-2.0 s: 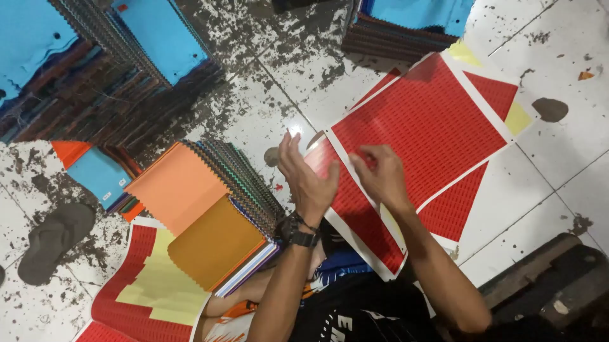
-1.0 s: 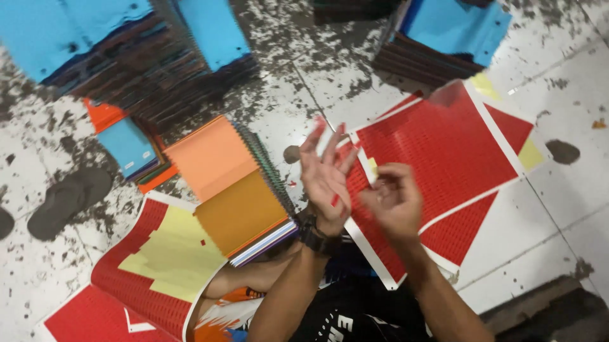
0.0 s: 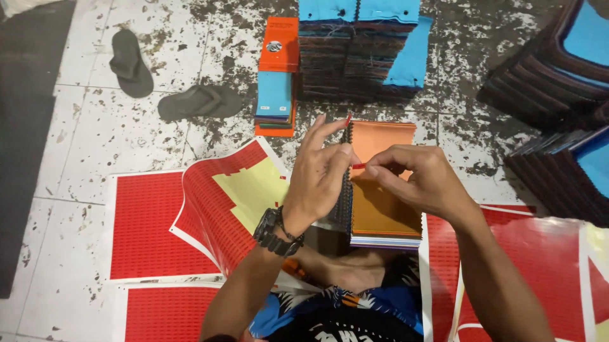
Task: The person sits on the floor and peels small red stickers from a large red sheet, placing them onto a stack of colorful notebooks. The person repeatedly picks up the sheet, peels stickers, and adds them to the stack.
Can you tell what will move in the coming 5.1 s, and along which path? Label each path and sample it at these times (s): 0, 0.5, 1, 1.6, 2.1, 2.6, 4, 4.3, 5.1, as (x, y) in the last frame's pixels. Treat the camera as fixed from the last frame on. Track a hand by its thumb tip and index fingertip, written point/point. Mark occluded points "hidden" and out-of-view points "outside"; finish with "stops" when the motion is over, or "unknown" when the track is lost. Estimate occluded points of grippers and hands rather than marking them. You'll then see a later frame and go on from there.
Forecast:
small red sticker: (359, 166) (366, 132) (359, 126) hidden hidden hidden hidden hidden hidden
small red sticker: (347, 120) hidden hidden (343, 114) (357, 137) (359, 127) hidden hidden hidden
left hand: (347, 147)/(357, 168) (345, 149)/(349, 139) (341, 144)/(357, 133) (327, 138)/(339, 106) (334, 142)/(355, 109) (328, 137)/(352, 131) (331, 138)/(354, 110) (328, 136)/(349, 135) (320, 134)/(336, 107)
right hand: (370, 171)/(367, 168) (377, 140)/(372, 139) (368, 137)/(366, 136) (371, 147)/(376, 135) (365, 144)/(362, 141) (367, 139)/(366, 139) (369, 141)/(366, 139) (368, 135)/(364, 135) (371, 128)/(379, 136)

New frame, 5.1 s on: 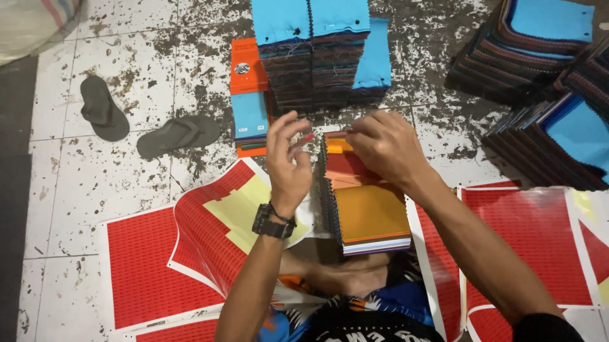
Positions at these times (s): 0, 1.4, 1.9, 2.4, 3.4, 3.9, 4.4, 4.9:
small red sticker: (308, 138) (334, 139) hidden hidden hidden hidden hidden hidden
small red sticker: hidden hidden (311, 169) (330, 163) (340, 144) (334, 138) (337, 136) hidden
left hand: (297, 152)/(307, 124) (318, 151)/(331, 146) (311, 130)/(322, 116) (316, 119)/(327, 110) (298, 124)/(299, 119) (323, 152)/(332, 145) (316, 145)/(329, 139) (316, 124)/(332, 103)
right hand: (345, 138)/(355, 143) (349, 142)/(346, 125) (355, 170)/(357, 166) (339, 169)/(336, 168) (348, 149)/(348, 148) (344, 146)/(342, 146) (351, 141)/(353, 132) (342, 183)/(337, 174)

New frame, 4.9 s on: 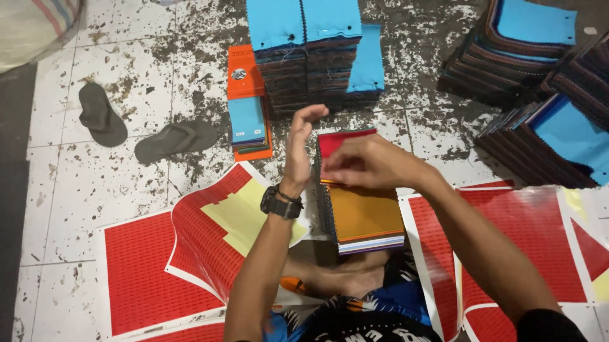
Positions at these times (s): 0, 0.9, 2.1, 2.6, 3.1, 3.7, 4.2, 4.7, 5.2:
colorful fabric swatch book: (361, 192) (361, 192) (360, 192) (361, 192) (363, 190) (361, 187) (359, 188) (346, 182) (346, 182)
left hand: (308, 124)/(323, 104) (309, 148)/(317, 142) (303, 149)/(317, 135) (311, 154)/(328, 145) (308, 156)/(322, 147) (311, 158)/(334, 143) (330, 157)/(346, 145) (461, 237)/(475, 239) (451, 239)/(468, 215)
right hand: (333, 181)/(329, 172) (339, 146)/(339, 146) (356, 134)/(362, 142) (354, 186)/(344, 157) (358, 154)/(341, 132) (373, 232)/(369, 225) (417, 200)/(422, 178) (473, 228)/(475, 220) (449, 230)/(455, 223)

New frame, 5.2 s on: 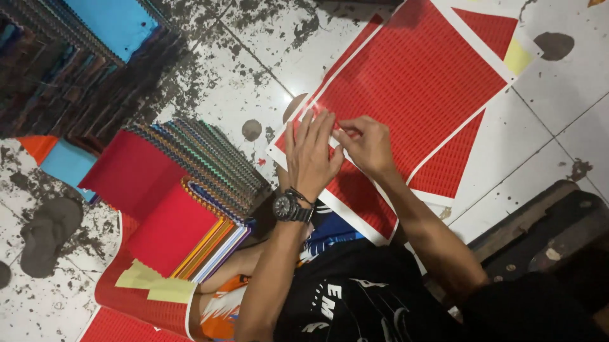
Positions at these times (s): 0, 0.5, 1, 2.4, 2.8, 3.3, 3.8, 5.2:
left hand: (338, 148)/(334, 115) (338, 151)/(326, 121) (332, 142)/(325, 128) (329, 145)/(309, 110) (315, 136)/(278, 112) (323, 139)/(286, 100) (320, 137)/(268, 109) (313, 128)/(269, 97)
right hand: (336, 135)/(337, 124) (336, 131)/(338, 124) (330, 137)/(335, 120) (324, 134)/(327, 129) (325, 138)/(321, 118) (320, 131)/(322, 124) (327, 146)/(318, 125) (316, 119)/(323, 106)

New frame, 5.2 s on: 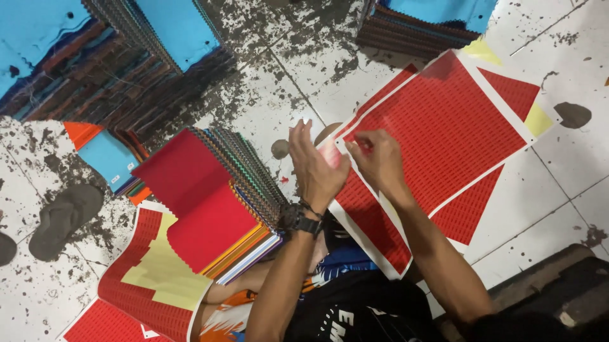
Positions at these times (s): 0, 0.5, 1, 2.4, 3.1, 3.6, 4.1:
colorful fabric swatch book: (205, 203) (205, 203) (205, 203) (205, 203) (205, 203) (205, 203) (224, 199)
small red sticker: hidden hidden hidden hidden (139, 239) (154, 172) (153, 165)
small red sticker: hidden hidden (288, 123) (321, 127) (61, 227) hidden hidden
left hand: (345, 155)/(310, 121) (353, 154)/(320, 117) (292, 145)/(280, 124) (313, 162)/(330, 139) (80, 266)/(139, 242) (135, 213)/(139, 193) (156, 192)/(156, 175)
right hand: (348, 147)/(355, 136) (348, 145)/(353, 143) (323, 181)/(338, 157) (375, 146)/(384, 126) (145, 233)/(143, 232) (161, 172)/(168, 170) (177, 171)/(175, 166)

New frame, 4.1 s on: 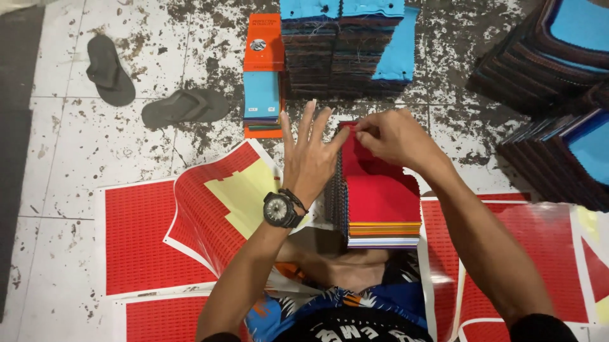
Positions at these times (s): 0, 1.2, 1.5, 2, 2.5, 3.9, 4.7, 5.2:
small red sticker: hidden hidden hidden hidden (335, 128) (352, 131) (350, 131) hidden
left hand: (333, 144)/(345, 133) (329, 142)/(340, 107) (320, 143)/(340, 133) (328, 139)/(345, 134) (313, 140)/(325, 103) (318, 141)/(336, 133) (315, 135)/(336, 127) (327, 133)/(336, 110)
right hand: (362, 142)/(356, 136) (363, 140)/(359, 141) (362, 139)/(356, 138) (361, 130)/(360, 114) (366, 165)/(366, 161) (363, 139)/(358, 137) (367, 127)/(372, 131) (358, 147)/(352, 137)

